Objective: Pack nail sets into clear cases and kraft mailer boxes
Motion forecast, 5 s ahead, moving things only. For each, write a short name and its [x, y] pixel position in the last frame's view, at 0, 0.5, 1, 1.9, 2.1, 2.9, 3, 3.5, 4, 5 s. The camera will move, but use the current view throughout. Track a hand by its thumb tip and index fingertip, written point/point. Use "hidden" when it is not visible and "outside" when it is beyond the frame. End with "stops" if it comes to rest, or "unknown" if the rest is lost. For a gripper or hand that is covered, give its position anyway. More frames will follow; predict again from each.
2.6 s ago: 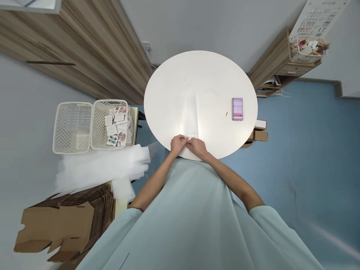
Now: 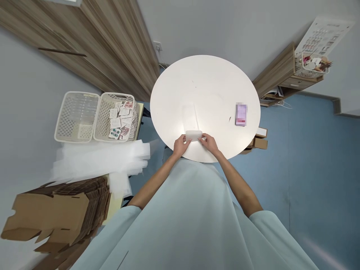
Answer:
white foam wrap sheet: [191, 124] [191, 124] [192, 126] [190, 126] [190, 126] [190, 137] [190, 138] [189, 132] [189, 131] [172, 136]
left hand: [191, 139]/[189, 137] [189, 135]/[186, 127] [193, 144]/[194, 132] [187, 134]/[185, 131] [186, 133]/[183, 124] [189, 150]/[192, 140] [189, 151]/[191, 140] [185, 134]/[185, 135] [184, 131]/[179, 131] [167, 141]/[167, 136]
right hand: [200, 138]/[199, 136] [199, 135]/[200, 132] [198, 143]/[193, 135] [197, 132]/[197, 133] [197, 132]/[198, 129] [195, 149]/[192, 140] [194, 150]/[192, 141] [198, 135]/[196, 135] [198, 133]/[191, 127] [174, 148]/[173, 139]

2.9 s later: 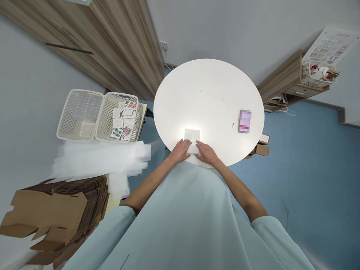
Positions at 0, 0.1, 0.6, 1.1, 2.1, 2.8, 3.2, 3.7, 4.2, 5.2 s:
white foam wrap sheet: [192, 141] [192, 142] [192, 136] [191, 135] [174, 139] stops
kraft mailer box: [47, 214] [47, 214] [47, 214] [47, 214] [47, 214] [47, 214] [47, 214] [52, 215] [42, 218] [165, 138]
left hand: [190, 155]/[194, 144] [190, 155]/[193, 144] [188, 138]/[187, 139] [186, 135]/[181, 134] [169, 143]/[169, 138] [150, 155]/[151, 148] [79, 213]/[77, 207] [70, 218]/[82, 212] [22, 249]/[36, 232] [163, 171]/[177, 165]
right hand: [196, 154]/[194, 144] [195, 155]/[194, 145] [200, 139]/[198, 139] [200, 137]/[194, 131] [175, 151]/[175, 143] [152, 159]/[153, 152] [104, 202]/[104, 192] [83, 221]/[78, 210] [97, 216]/[93, 208] [199, 148]/[203, 154]

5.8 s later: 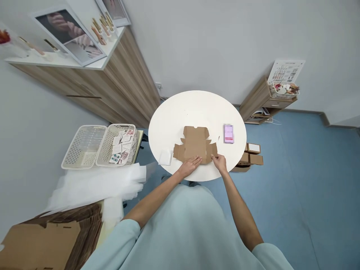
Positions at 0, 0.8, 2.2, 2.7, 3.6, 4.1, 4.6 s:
left hand: [195, 164]/[203, 161] [180, 166]/[186, 162] [177, 154]/[175, 149] [184, 155]/[181, 154] [182, 156]/[182, 157] [183, 159]/[184, 159] [184, 159]/[184, 159]
right hand: [212, 155]/[212, 159] [202, 149]/[206, 137] [196, 164]/[199, 144] [195, 165]/[199, 145] [212, 159]/[211, 160] [204, 156]/[204, 157] [207, 156]/[206, 156]

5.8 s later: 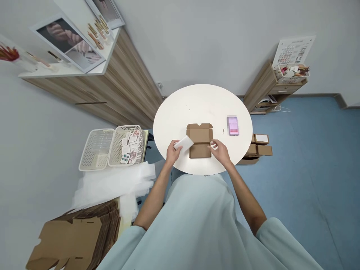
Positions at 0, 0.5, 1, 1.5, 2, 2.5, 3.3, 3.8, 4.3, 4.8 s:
white foam wrap sheet: [184, 145] [202, 145] [201, 146] [199, 146] [199, 143] [199, 143] hidden hidden hidden hidden
left hand: [182, 147]/[181, 143] [200, 145]/[199, 139] [197, 149]/[197, 149] [196, 152]/[198, 150] [188, 136]/[181, 130] [190, 136]/[183, 127] [190, 154]/[189, 145] [191, 159]/[193, 152] [190, 157]/[193, 152] [191, 155]/[190, 150]
right hand: [209, 146]/[210, 141] [207, 146]/[207, 141] [205, 149]/[203, 147] [205, 150]/[203, 150] [207, 132]/[209, 127] [209, 134]/[211, 125] [212, 153]/[212, 144] [210, 158]/[209, 154] [212, 156]/[209, 151] [211, 153]/[209, 149]

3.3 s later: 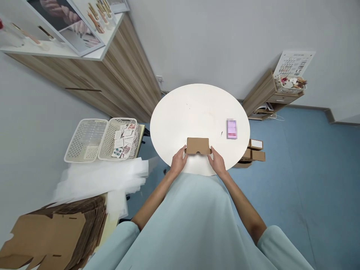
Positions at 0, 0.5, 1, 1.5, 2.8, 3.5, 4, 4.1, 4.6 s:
kraft mailer box: [198, 146] [198, 148] [197, 148] [197, 147] [199, 157] [197, 169] [212, 167] [220, 168] [261, 172]
left hand: [187, 154]/[187, 145] [187, 159]/[190, 153] [186, 157]/[189, 152] [187, 155]/[187, 150] [189, 158]/[188, 156] [187, 175]/[187, 171] [201, 173]/[201, 169] [210, 173]/[209, 169] [252, 176]/[249, 172]
right hand: [209, 155]/[209, 146] [207, 160]/[205, 156] [209, 158]/[205, 153] [208, 155]/[206, 151] [211, 157]/[211, 157] [205, 178]/[206, 177] [221, 178]/[222, 176] [230, 178]/[230, 176] [275, 183]/[271, 182]

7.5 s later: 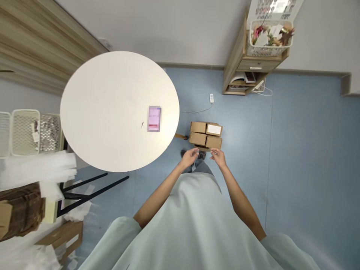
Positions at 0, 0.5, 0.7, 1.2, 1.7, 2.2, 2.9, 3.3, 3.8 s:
teal and pink nail set card: [29, 151] [29, 151] [29, 151] [29, 151] [29, 151] [29, 151] hidden hidden outside
left hand: [199, 153]/[200, 149] [181, 168]/[184, 160] [152, 181]/[159, 171] [78, 210]/[89, 196] [22, 205]/[40, 193] outside/[11, 178] [21, 149]/[24, 145] [20, 145]/[28, 144] outside
right hand: [209, 149]/[210, 150] [194, 160]/[198, 159] [170, 172]/[177, 169] [90, 200]/[104, 192] [40, 189]/[57, 183] [19, 168]/[34, 166] outside outside outside

